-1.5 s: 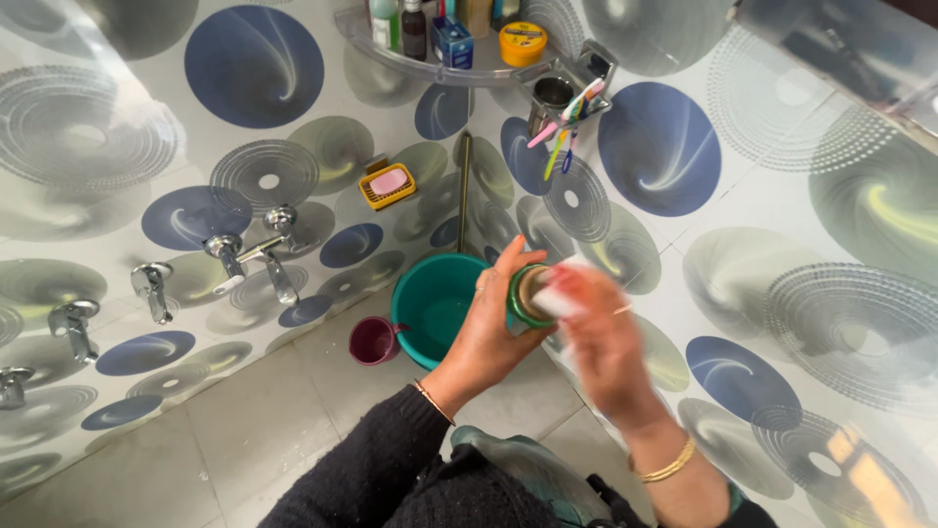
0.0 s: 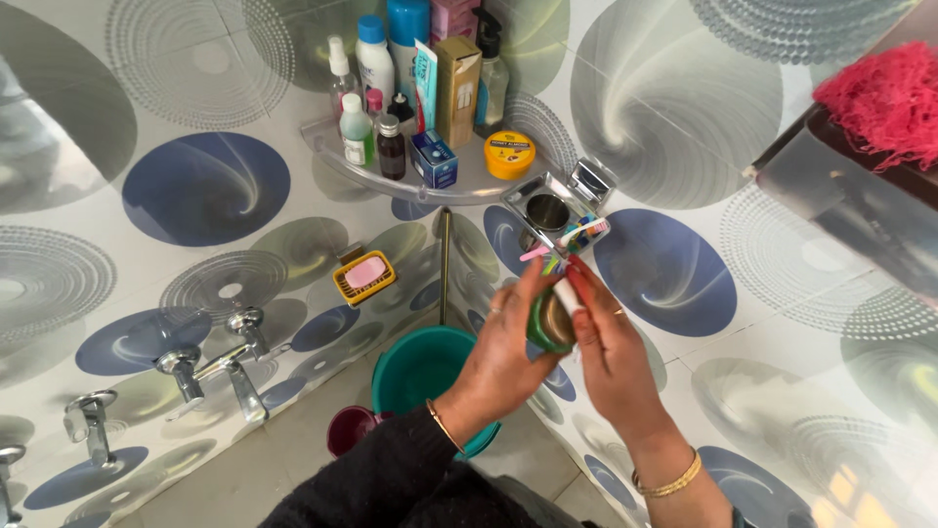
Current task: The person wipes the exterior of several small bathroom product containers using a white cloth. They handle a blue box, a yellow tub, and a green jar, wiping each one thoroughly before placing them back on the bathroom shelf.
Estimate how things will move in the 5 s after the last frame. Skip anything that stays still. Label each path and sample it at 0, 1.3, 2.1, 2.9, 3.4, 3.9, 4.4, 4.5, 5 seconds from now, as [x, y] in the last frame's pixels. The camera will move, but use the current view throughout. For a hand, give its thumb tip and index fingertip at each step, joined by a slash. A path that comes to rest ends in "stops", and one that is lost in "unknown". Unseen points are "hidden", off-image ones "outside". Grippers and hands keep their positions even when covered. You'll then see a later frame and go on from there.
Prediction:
green jar with gold lid: [551, 320] [598, 444] [599, 455] [558, 452] [593, 475] [600, 491] [587, 475] [593, 479] [575, 470]
white cloth: [567, 298] [603, 502] [701, 394] [594, 477] [619, 436] [611, 431] [605, 437] [614, 441] [586, 448]
left hand: [562, 353]/[536, 258] [599, 478]/[593, 388] [630, 508]/[590, 397] [584, 495]/[556, 409] [606, 513]/[562, 418] outside/[597, 443] [611, 517]/[581, 428] [617, 526]/[587, 435] [605, 507]/[572, 420]
right hand: [575, 315]/[571, 271] [592, 506]/[599, 472] [708, 411]/[715, 381] outside/[603, 501] [649, 460]/[639, 436] [638, 440]/[620, 418] [626, 458]/[611, 430] [632, 439]/[618, 421] [610, 472]/[593, 450]

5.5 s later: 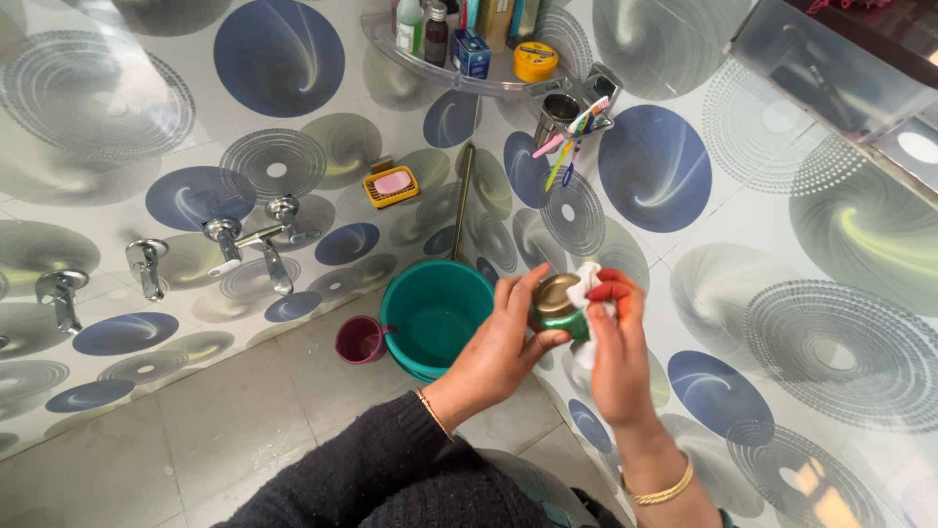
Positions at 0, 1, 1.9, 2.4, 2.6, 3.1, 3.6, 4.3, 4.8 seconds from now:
green jar with gold lid: [560, 307] [551, 322] [555, 321] [546, 322] [569, 321] [527, 335] [524, 327] [550, 319] [557, 331]
white cloth: [585, 292] [564, 291] [576, 291] [565, 296] [593, 290] [545, 307] [541, 298] [576, 289] [577, 297]
left hand: [566, 343]/[546, 270] [566, 358]/[559, 274] [565, 347]/[559, 278] [562, 346]/[559, 282] [566, 354]/[566, 288] [560, 337]/[547, 277] [561, 341]/[548, 279] [555, 339]/[550, 280] [564, 355]/[556, 292]
right hand: [599, 302]/[594, 280] [578, 304]/[574, 288] [591, 300]/[583, 280] [568, 316]/[571, 295] [615, 294]/[600, 278] [535, 338]/[547, 318] [539, 334]/[551, 306] [575, 300]/[584, 277] [591, 296]/[574, 286]

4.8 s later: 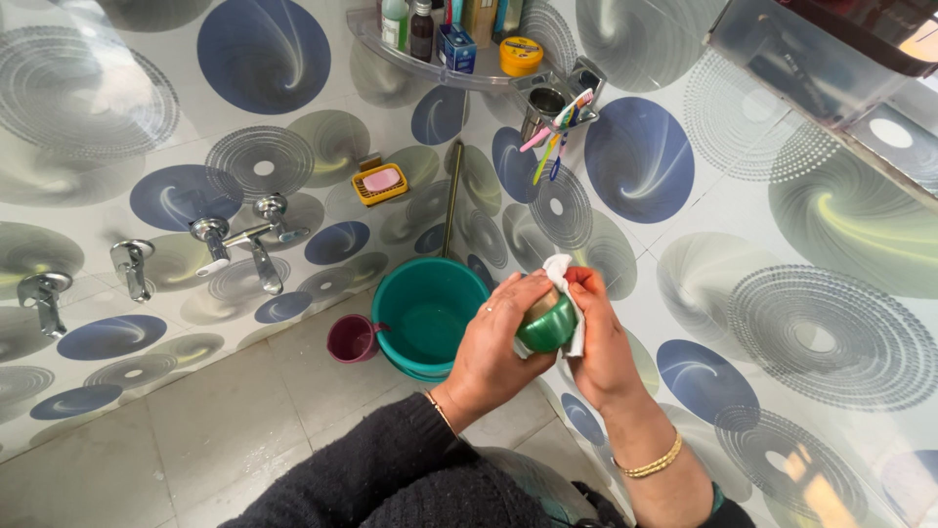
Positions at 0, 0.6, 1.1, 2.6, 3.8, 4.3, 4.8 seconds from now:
green jar with gold lid: [547, 321] [534, 298] [544, 315] [532, 298] [563, 296] [563, 305] [568, 295]
white cloth: [566, 289] [557, 281] [560, 293] [554, 262] [591, 262] [580, 342] [585, 341]
left hand: [554, 345]/[544, 283] [547, 314]/[543, 261] [571, 337]/[557, 269] [547, 325]/[529, 264] [575, 324]/[561, 260] [564, 332]/[565, 275] [579, 347]/[576, 275]
right hand: [580, 287]/[563, 278] [562, 313]/[559, 283] [577, 325]/[563, 299] [556, 290]/[563, 244] [604, 289]/[582, 251] [606, 287]/[548, 281] [608, 285]/[556, 284]

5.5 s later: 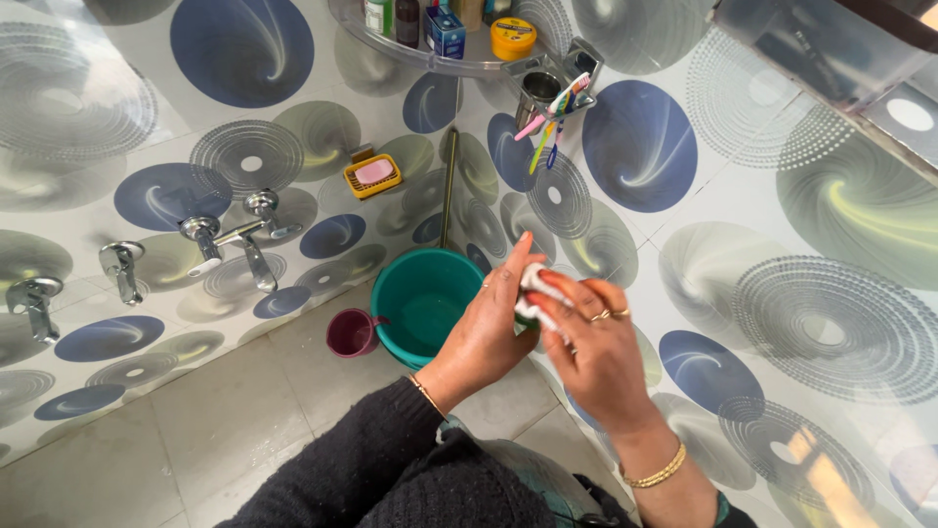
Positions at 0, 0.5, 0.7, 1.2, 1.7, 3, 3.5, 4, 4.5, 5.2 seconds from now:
green jar with gold lid: [528, 312] [532, 325] [550, 309] [534, 309] [520, 279] [523, 180] [506, 146] [527, 177] [533, 157] [544, 157]
white cloth: [535, 293] [543, 303] [577, 292] [549, 300] [527, 301] [535, 173] [531, 237] [546, 149] [533, 197] [553, 195]
left hand: [534, 330]/[527, 235] [538, 334]/[534, 245] [541, 336]/[537, 245] [530, 331]/[537, 240] [521, 309]/[510, 221] [499, 217]/[515, 128] [513, 186]/[536, 109] [530, 199]/[543, 129] [528, 191]/[542, 121] [534, 198]/[552, 120]
right hand: [548, 325]/[537, 296] [556, 333]/[540, 303] [584, 317]/[574, 285] [559, 335]/[547, 299] [539, 332]/[524, 298] [515, 189]/[545, 166] [533, 210]/[525, 233] [537, 174]/[544, 138] [537, 220]/[532, 191] [561, 212]/[552, 178]

